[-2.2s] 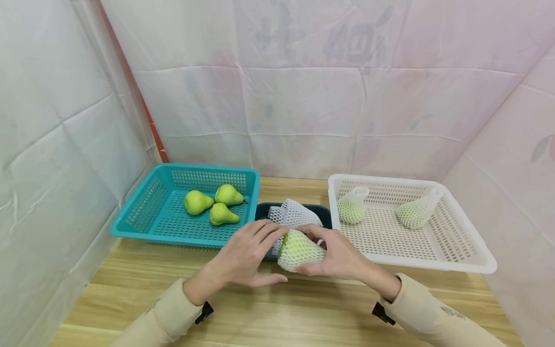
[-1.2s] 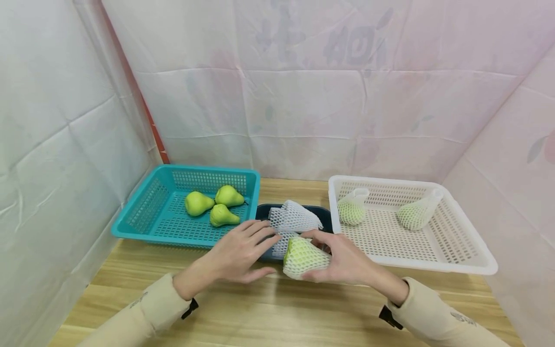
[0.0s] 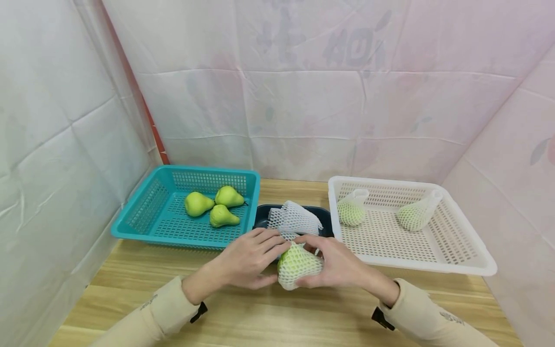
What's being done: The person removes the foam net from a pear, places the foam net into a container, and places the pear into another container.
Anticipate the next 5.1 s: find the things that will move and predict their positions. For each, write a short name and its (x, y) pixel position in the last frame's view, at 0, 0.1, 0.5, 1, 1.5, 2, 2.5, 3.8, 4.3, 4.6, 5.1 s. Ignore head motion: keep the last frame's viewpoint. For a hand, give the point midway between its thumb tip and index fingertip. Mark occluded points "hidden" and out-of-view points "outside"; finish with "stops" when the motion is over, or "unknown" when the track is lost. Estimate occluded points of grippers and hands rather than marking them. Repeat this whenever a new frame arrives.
green pear: (297, 266) (296, 266) (294, 266) (290, 264) (287, 263) (285, 264) (280, 264) (237, 248) (232, 241) (228, 236) (222, 231)
white foam net: (300, 267) (299, 267) (298, 268) (297, 267) (297, 266) (298, 266) (302, 266) (297, 243) (297, 245) stops
left hand: (294, 264) (295, 264) (294, 268) (290, 268) (287, 268) (285, 267) (282, 268) (236, 254) (231, 247) (226, 241) (221, 237)
right hand: (302, 265) (301, 265) (300, 267) (308, 268) (316, 270) (318, 270) (323, 270) (319, 248) (317, 250) (317, 249) (323, 249)

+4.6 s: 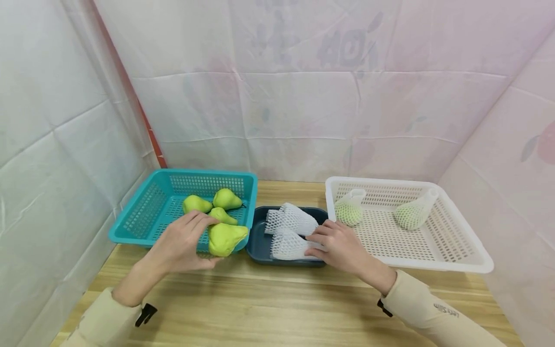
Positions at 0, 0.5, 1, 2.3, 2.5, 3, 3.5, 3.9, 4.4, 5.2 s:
green pear: (225, 238) (220, 233) (209, 226) (191, 223) stops
left hand: (224, 244) (218, 239) (208, 231) (192, 226) (194, 229) (195, 228) (195, 219) (205, 221) (223, 236) (238, 252)
right hand: (315, 249) (321, 249) (335, 251) (350, 260) (351, 260) (351, 260) (357, 254) (369, 252) (378, 245) (385, 230)

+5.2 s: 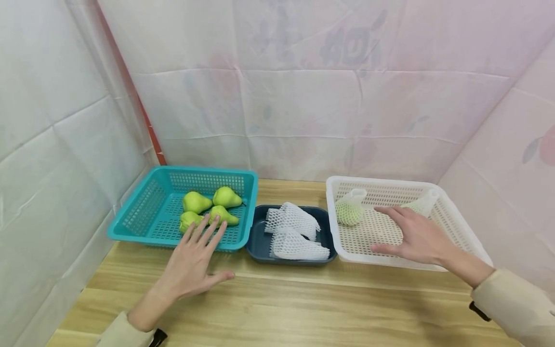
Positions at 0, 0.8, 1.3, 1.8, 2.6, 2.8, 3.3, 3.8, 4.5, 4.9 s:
green pear: (349, 212) (349, 212) (349, 212) (349, 212) (348, 211) (347, 210) (348, 209) (355, 205) (364, 202) (365, 205)
white foam net: (350, 207) (350, 207) (350, 207) (350, 207) (348, 206) (347, 206) (347, 204) (355, 201) (365, 198) (367, 200)
right hand: (386, 230) (381, 212) (376, 207) (371, 213) (364, 221) (363, 220) (364, 210) (373, 206) (384, 212) (386, 218)

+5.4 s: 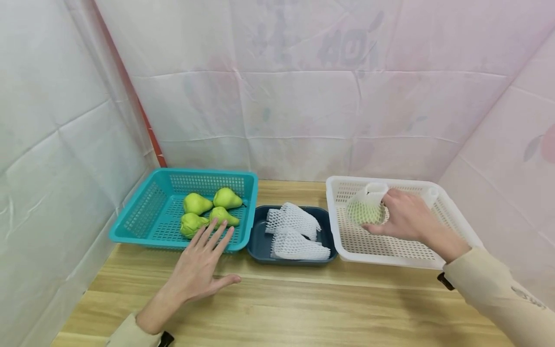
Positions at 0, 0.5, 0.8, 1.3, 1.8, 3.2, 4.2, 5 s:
green pear: (364, 210) (361, 219) (356, 227) (336, 250) (319, 271) (300, 302) (300, 301) (298, 282)
white foam net: (367, 204) (365, 213) (360, 222) (342, 246) (323, 268) (300, 299) (300, 298) (302, 280)
right hand: (386, 223) (374, 227) (368, 234) (348, 257) (331, 277) (310, 307) (312, 305) (310, 287)

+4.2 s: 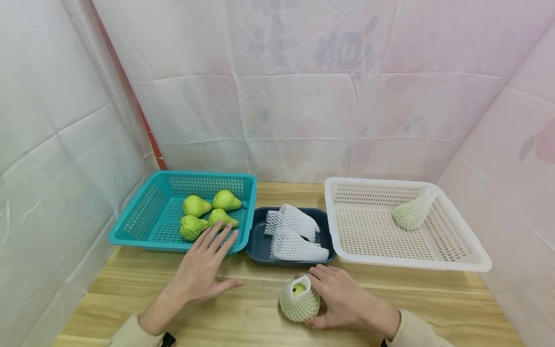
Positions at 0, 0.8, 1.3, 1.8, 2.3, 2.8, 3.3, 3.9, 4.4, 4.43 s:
green pear: (299, 302) (297, 283) (292, 275) (289, 271) (288, 271) (285, 270) (281, 273) (281, 278) stops
white foam net: (299, 299) (300, 281) (297, 272) (296, 268) (296, 267) (293, 266) (290, 269) (289, 275) stops
left hand: (249, 259) (268, 268) (283, 277) (291, 279) (295, 273) (293, 273) (288, 277) (286, 281) stops
right hand: (311, 305) (309, 287) (303, 281) (300, 276) (297, 276) (299, 274) (318, 269) (319, 273) (308, 275) (307, 276)

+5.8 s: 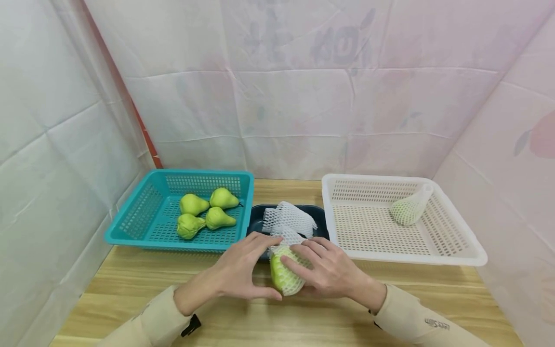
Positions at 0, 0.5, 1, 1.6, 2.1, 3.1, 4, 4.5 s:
green pear: (287, 271) (292, 267) (289, 266) (285, 267) (280, 264) (258, 261) (237, 256) (236, 256)
white foam net: (291, 270) (296, 267) (294, 267) (292, 268) (295, 265) (300, 252) (294, 220) (290, 217)
left hand: (291, 271) (284, 268) (287, 268) (287, 269) (282, 268) (258, 267) (235, 260) (233, 260)
right hand: (294, 277) (298, 273) (297, 269) (295, 270) (305, 266) (316, 253) (309, 219) (305, 221)

